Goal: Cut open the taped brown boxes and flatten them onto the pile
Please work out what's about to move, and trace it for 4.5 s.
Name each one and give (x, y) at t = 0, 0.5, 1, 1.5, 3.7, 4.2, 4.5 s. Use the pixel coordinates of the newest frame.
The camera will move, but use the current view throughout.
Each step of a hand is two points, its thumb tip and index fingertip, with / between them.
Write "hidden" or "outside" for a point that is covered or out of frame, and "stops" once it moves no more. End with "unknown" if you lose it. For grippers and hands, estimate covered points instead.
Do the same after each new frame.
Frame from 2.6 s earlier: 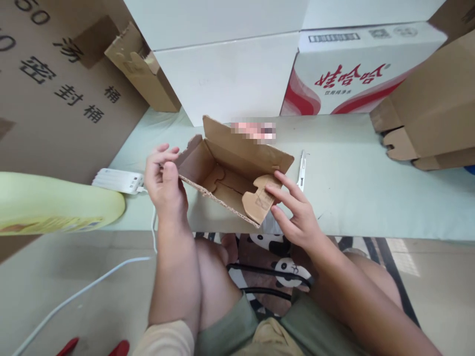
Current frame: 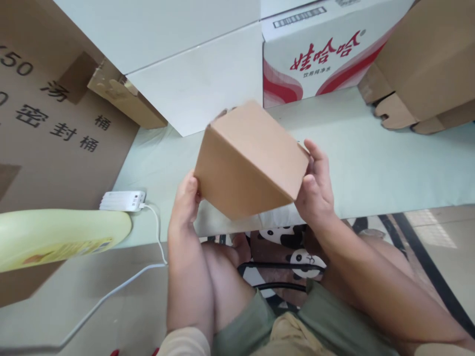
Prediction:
small brown cardboard box with clear tape: (249, 160) (255, 191) (234, 182) (225, 174) (221, 170) (215, 164) (207, 156)
white utility knife: (283, 163) (283, 163) (283, 163) (301, 152) (276, 174) (274, 191) (276, 194)
left hand: (191, 176)/(204, 171) (213, 187)/(230, 190) (195, 175)/(222, 169) (189, 173)/(209, 165) (185, 174)/(212, 163) (181, 173)/(201, 160) (176, 171)/(194, 155)
right hand: (300, 175)/(301, 138) (288, 176)/(294, 132) (284, 173)/(283, 159) (299, 161)/(292, 162) (283, 183)/(263, 166) (279, 197)/(258, 185) (284, 201)/(261, 189)

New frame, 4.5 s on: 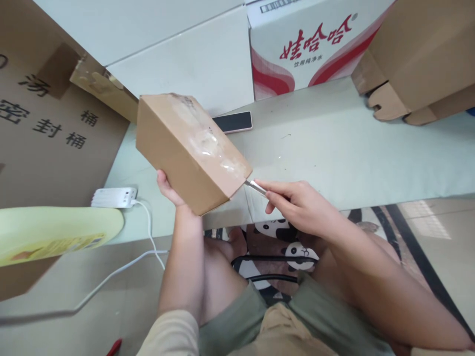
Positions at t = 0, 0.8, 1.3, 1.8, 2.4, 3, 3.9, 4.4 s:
small brown cardboard box with clear tape: (191, 151) (236, 159) (240, 164) (222, 155) (231, 149) (238, 162) (219, 193) (220, 194)
white utility knife: (260, 189) hidden hidden (266, 159) (266, 159) (284, 171) (370, 143) (339, 168)
right hand: (268, 196)/(247, 185) (261, 182)/(256, 156) (268, 172)/(262, 150) (262, 178)/(258, 161) (254, 191)/(255, 166) (282, 178)/(281, 165) (332, 156)/(325, 141) (296, 180)/(295, 175)

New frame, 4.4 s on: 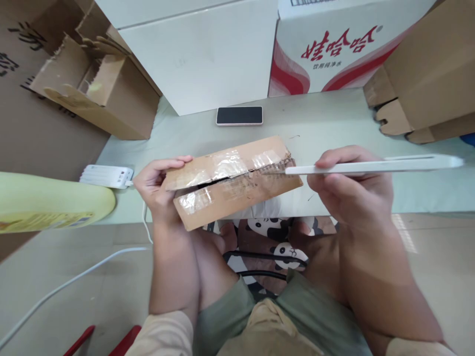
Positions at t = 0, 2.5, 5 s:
small brown cardboard box with clear tape: (232, 182) (255, 146) outside
white utility knife: (367, 166) (306, 172) (306, 172)
left hand: (186, 168)/(182, 167) (207, 161)/(212, 165) (152, 153)/(165, 152)
right hand: (326, 173)/(319, 169) (268, 180)/(275, 172) outside

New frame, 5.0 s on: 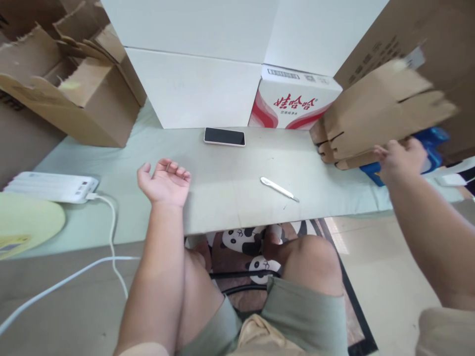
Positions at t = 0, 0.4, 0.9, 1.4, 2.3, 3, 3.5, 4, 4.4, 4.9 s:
small brown cardboard box with clear tape: (386, 109) (342, 128) stops
small brown cardboard box with torn tape: (74, 99) (74, 99) (82, 105) (134, 140) (215, 184) (205, 185) (217, 155) (208, 158) (208, 157) (214, 172)
white utility knife: (278, 188) (278, 188) (278, 188) (278, 188) (278, 188) (278, 188) (278, 188) (278, 188) (285, 170) (318, 169)
left hand: (144, 164)/(161, 164) (131, 167)/(144, 169) (95, 180)/(106, 198) (34, 198)/(65, 201) (175, 157)/(165, 151) (161, 159)/(166, 156) (184, 161)/(195, 169) (184, 162)/(201, 161) (184, 163)/(198, 163) (186, 169)/(206, 170)
right hand: (383, 137)/(394, 142) (263, 142)/(263, 133) (90, 145)/(77, 134) (146, 154)/(148, 144) (254, 186)/(265, 164) (260, 180)/(251, 178) (249, 205)/(243, 173) (268, 180)/(263, 172) (280, 169)/(283, 173) (314, 166)/(314, 168)

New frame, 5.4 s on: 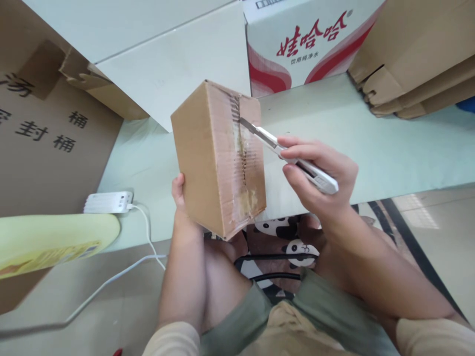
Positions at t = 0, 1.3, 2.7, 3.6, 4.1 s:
small brown cardboard box with torn tape: hidden (217, 152) (209, 153) (200, 143) (187, 138)
white utility knife: (291, 156) (263, 156) (262, 161) (274, 172) (281, 169)
right hand: (284, 165)/(278, 161) (265, 174)/(265, 162) (262, 182)/(257, 172) (269, 184)/(262, 175) (284, 183)/(276, 171)

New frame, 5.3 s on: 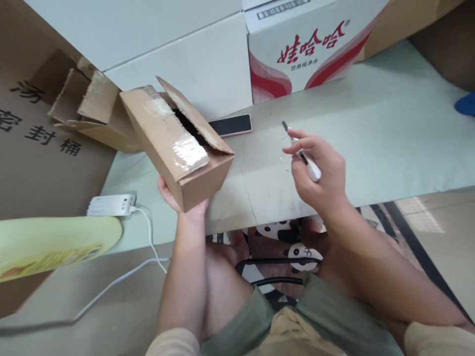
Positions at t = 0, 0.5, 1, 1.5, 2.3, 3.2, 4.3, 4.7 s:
small brown cardboard box with torn tape: (178, 144) (203, 147) (250, 140) (224, 155) (219, 149) (234, 146) (247, 148) (248, 107)
white utility knife: (303, 154) (286, 159) (286, 155) (286, 149) (286, 149) (286, 149) hidden hidden
left hand: (159, 172)/(180, 157) (173, 182)/(189, 165) (229, 176)/(226, 169) (213, 204)/(186, 164) (185, 186)/(188, 169) (188, 185)/(197, 172) (189, 193)/(199, 170) (199, 176)/(206, 175)
right hand: (289, 163)/(287, 157) (274, 177)/(271, 169) (284, 166)/(271, 150) (276, 161)/(272, 155) (257, 180)/(263, 151) (272, 164)/(274, 159) (277, 167)/(280, 161) (314, 151)/(299, 143)

